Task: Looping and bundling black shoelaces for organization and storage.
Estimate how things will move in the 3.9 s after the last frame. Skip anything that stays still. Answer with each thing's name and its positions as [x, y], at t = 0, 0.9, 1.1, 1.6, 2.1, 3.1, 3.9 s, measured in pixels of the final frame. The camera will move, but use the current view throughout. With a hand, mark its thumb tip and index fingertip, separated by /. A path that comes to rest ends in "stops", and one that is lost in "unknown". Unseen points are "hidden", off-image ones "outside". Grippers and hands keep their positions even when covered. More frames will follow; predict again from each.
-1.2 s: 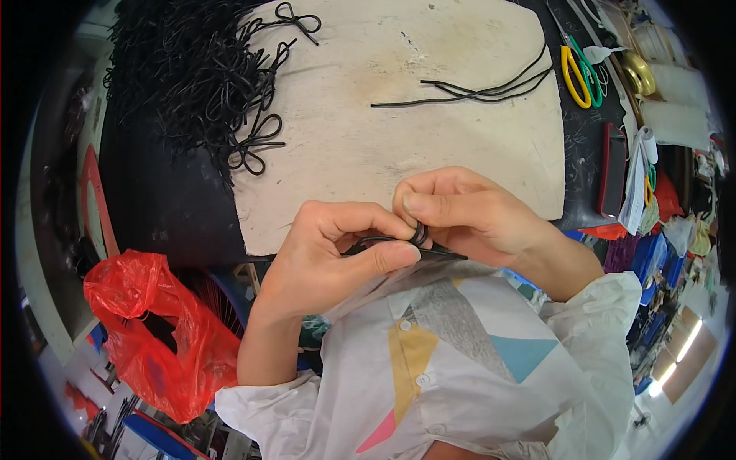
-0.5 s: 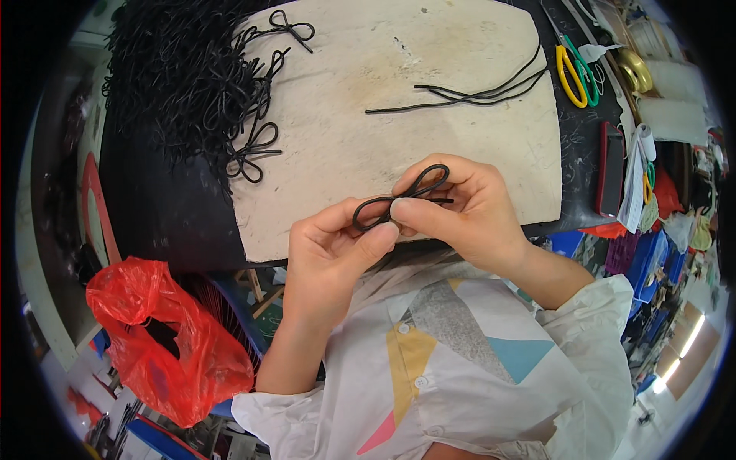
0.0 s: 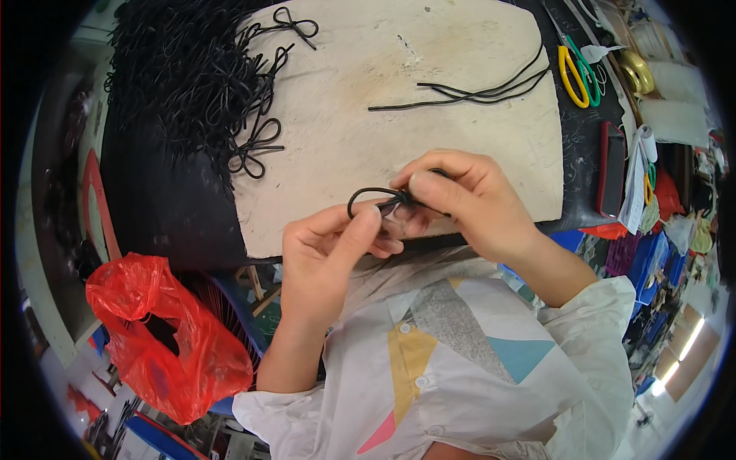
black shoelace: [401, 198] [394, 212] [384, 209] [406, 237] hidden hidden hidden
black shoelace: [463, 99] [463, 99] [463, 99] [463, 99] [467, 95] [411, 152] [389, 153]
left hand: [375, 221]/[390, 203] [382, 221]/[379, 191] [363, 205]/[371, 194] [395, 232]/[398, 234] [285, 108]/[283, 82] [391, 162]/[395, 132] [375, 173]/[372, 153]
right hand: [416, 185]/[401, 186] [406, 197]/[397, 199] [410, 189]/[397, 193] [406, 208]/[406, 230] [475, 100]/[474, 91] [429, 155]/[415, 147] [427, 156]/[435, 146]

